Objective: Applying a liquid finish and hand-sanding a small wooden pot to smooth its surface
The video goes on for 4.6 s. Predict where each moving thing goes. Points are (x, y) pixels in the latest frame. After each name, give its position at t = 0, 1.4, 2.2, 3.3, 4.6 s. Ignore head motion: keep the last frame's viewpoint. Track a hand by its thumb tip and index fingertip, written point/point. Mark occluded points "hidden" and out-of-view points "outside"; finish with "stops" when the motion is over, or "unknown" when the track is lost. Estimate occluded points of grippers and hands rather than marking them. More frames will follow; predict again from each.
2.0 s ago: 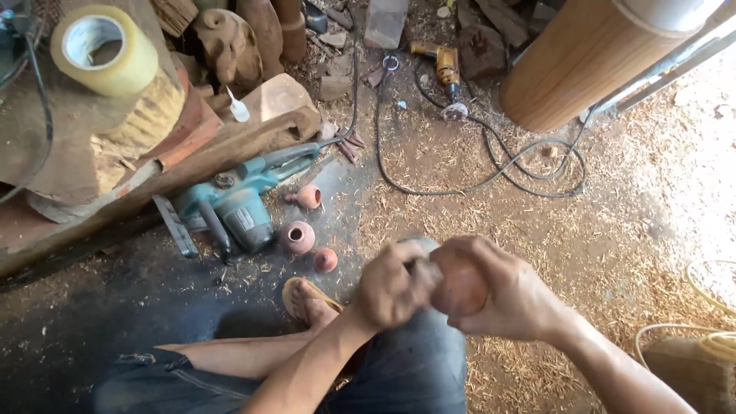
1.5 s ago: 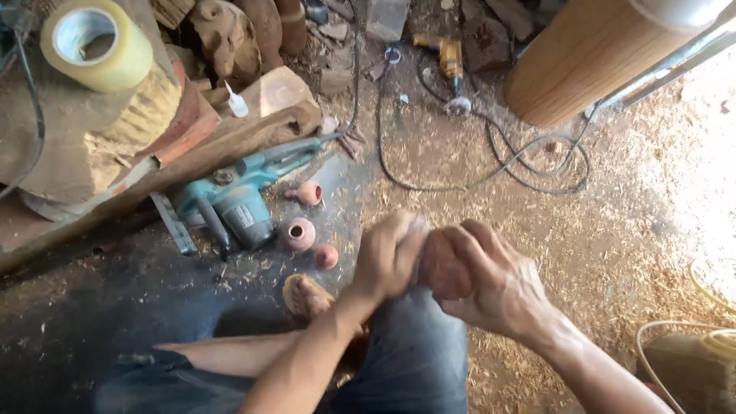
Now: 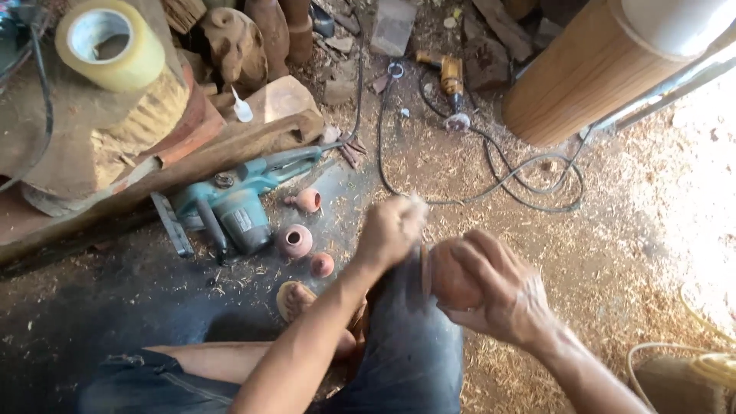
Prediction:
round reddish wooden pot: (453, 274) (451, 276) (459, 271) (453, 296) (448, 292)
small folded piece of sandpaper: (416, 209) (424, 252) (429, 266) (422, 260) hidden
left hand: (421, 206)/(410, 233) (427, 256)/(435, 246) (440, 274)/(419, 280) (416, 260)/(426, 258) (420, 228)/(415, 244)
right hand: (435, 307)/(453, 244) (431, 312)/(448, 241) (440, 308)/(459, 235) (436, 336)/(450, 263) (437, 326)/(455, 262)

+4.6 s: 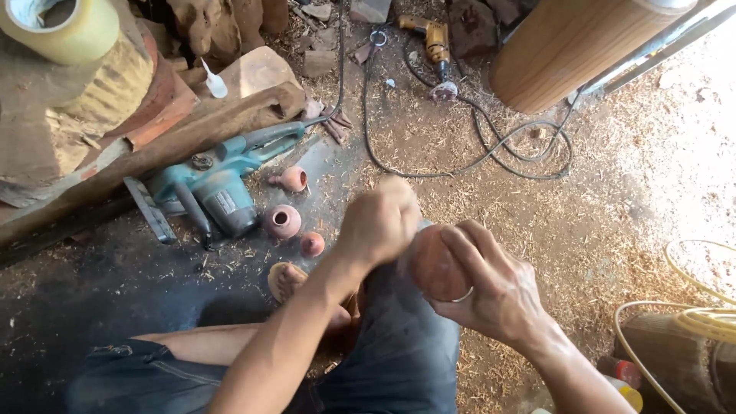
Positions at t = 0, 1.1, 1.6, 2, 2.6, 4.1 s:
round reddish wooden pot: (439, 263) (439, 257) (446, 254) (451, 242) (446, 249) (445, 255)
small folded piece of sandpaper: hidden (411, 225) (418, 231) (418, 232) (405, 225) (386, 181)
left hand: (408, 200)/(403, 216) (416, 230)/(407, 244) (422, 232)/(429, 230) (423, 248)/(412, 254) (411, 234)/(407, 239) (391, 189)/(400, 206)
right hand: (430, 298)/(445, 232) (428, 294)/(440, 222) (431, 285)/(447, 222) (430, 294)/(460, 213) (429, 289)/(452, 211) (431, 292)/(454, 225)

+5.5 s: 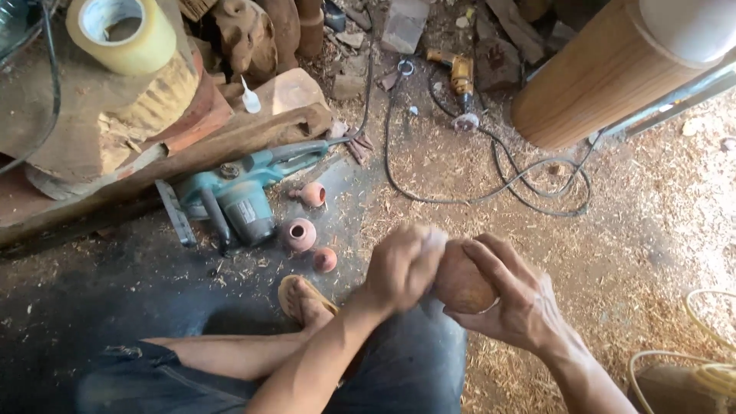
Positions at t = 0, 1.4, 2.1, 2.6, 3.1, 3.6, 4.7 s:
small folded piece of sandpaper: (434, 240) (424, 245) (438, 279) (373, 247) (446, 249) (458, 230) (461, 233)
left hand: (436, 243)/(428, 262) (430, 249)/(425, 263) (444, 288)/(423, 292) (368, 229)/(392, 246) (450, 247)/(447, 250) (456, 227)/(456, 244) (470, 229)/(449, 243)
right hand: (447, 315)/(469, 245) (445, 308)/(468, 255) (448, 325)/(466, 243) (449, 328)/(493, 263) (479, 283)/(500, 238) (464, 288)/(490, 266) (477, 249)/(491, 238)

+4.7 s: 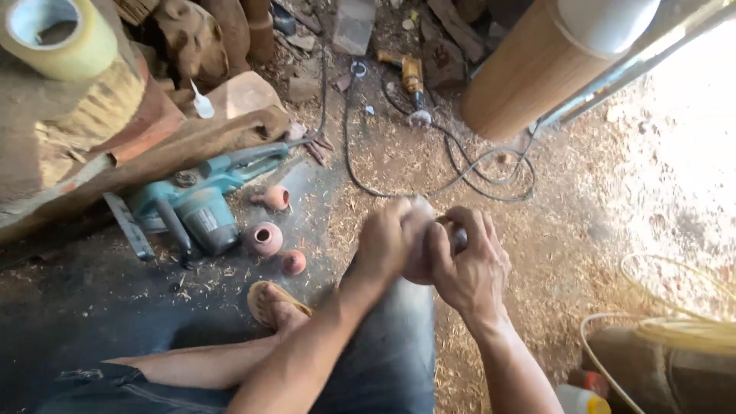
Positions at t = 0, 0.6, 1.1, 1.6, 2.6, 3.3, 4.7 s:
round reddish wooden pot: (430, 251) (438, 247) (426, 248) (418, 249) (420, 240) (414, 244) (426, 242)
small folded piece of sandpaper: (419, 215) (422, 238) (415, 213) (413, 198) (402, 229) (408, 199) (414, 266)
left hand: (426, 210)/(409, 226) (429, 239)/(429, 246) (419, 206)/(413, 226) (422, 204)/(405, 223) (410, 231)/(411, 237) (413, 201)/(395, 225) (422, 274)/(401, 281)
right hand: (433, 227)/(446, 216) (438, 221)/(424, 217) (449, 215)/(429, 212) (409, 242)/(417, 210) (419, 242)/(426, 215) (416, 263)/(427, 222) (457, 234)/(462, 229)

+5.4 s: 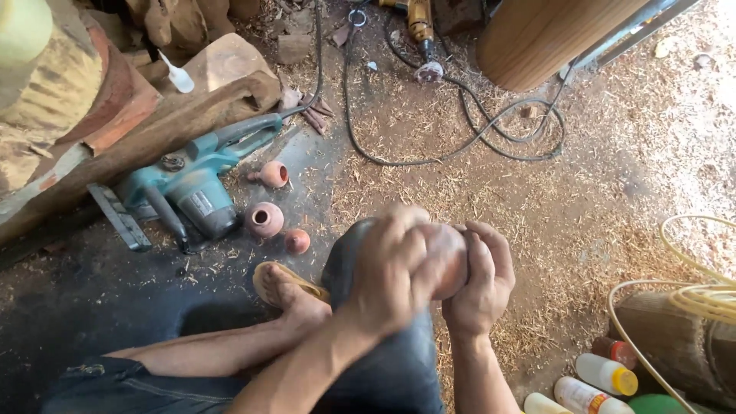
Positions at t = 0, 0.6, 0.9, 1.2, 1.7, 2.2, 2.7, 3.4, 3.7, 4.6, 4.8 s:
round reddish wooden pot: (439, 261) (427, 245) (415, 238) (424, 239) (411, 242) (414, 229) (429, 264) (411, 245) (406, 239) (410, 238) (410, 233)
small folded piece of sandpaper: (437, 247) (423, 252) (408, 200) (432, 277) (410, 202) (419, 245) (426, 264) (413, 204) (386, 215) (401, 199) (401, 217)
left hand: (452, 247)/(427, 250) (435, 253)/(406, 268) (411, 202)/(396, 213) (445, 282)/(402, 281) (410, 199)/(391, 212) (426, 255)/(397, 260) (418, 284)/(416, 273) (411, 192)/(384, 221) (382, 215)/(383, 200) (404, 197)/(385, 215) (408, 215)/(398, 207)
right hand: (478, 241)/(471, 224) (468, 217)/(464, 205) (455, 226)/(453, 199) (466, 212)/(441, 207) (453, 214)/(446, 204) (461, 215)/(450, 204) (470, 251)/(457, 231) (449, 229)/(440, 209) (448, 245)/(442, 216) (450, 213)/(453, 207) (447, 213)/(450, 209)

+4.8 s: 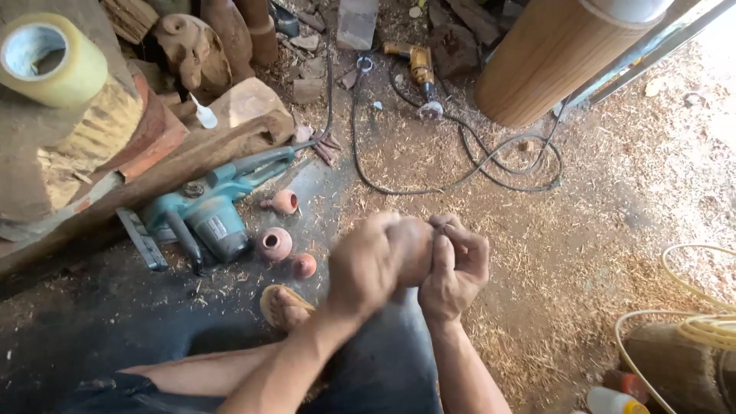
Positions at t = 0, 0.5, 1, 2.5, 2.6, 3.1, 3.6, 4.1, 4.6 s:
round reddish wooden pot: (408, 252) (407, 260) (406, 270) (416, 271) (415, 271) (409, 250) (413, 260) (374, 291) (352, 287)
small folded piece of sandpaper: (399, 236) (393, 235) (394, 255) (361, 252) (405, 247) (411, 274) (315, 203) (310, 256) hidden
left hand: (405, 233)/(397, 228) (387, 223)/(388, 228) (398, 250)/(390, 263) (356, 250)/(359, 260) (400, 236)/(386, 250) (405, 263)/(397, 257) (349, 218)/(332, 199) (398, 340)/(346, 247) (390, 354)/(302, 254)
right hand: (442, 234)/(445, 230) (439, 245)/(446, 226) (443, 260)/(443, 244) (459, 253)/(449, 248) (447, 251)/(444, 240) (440, 237)/(435, 228) (450, 242)/(431, 232) (433, 271)/(373, 235) unknown

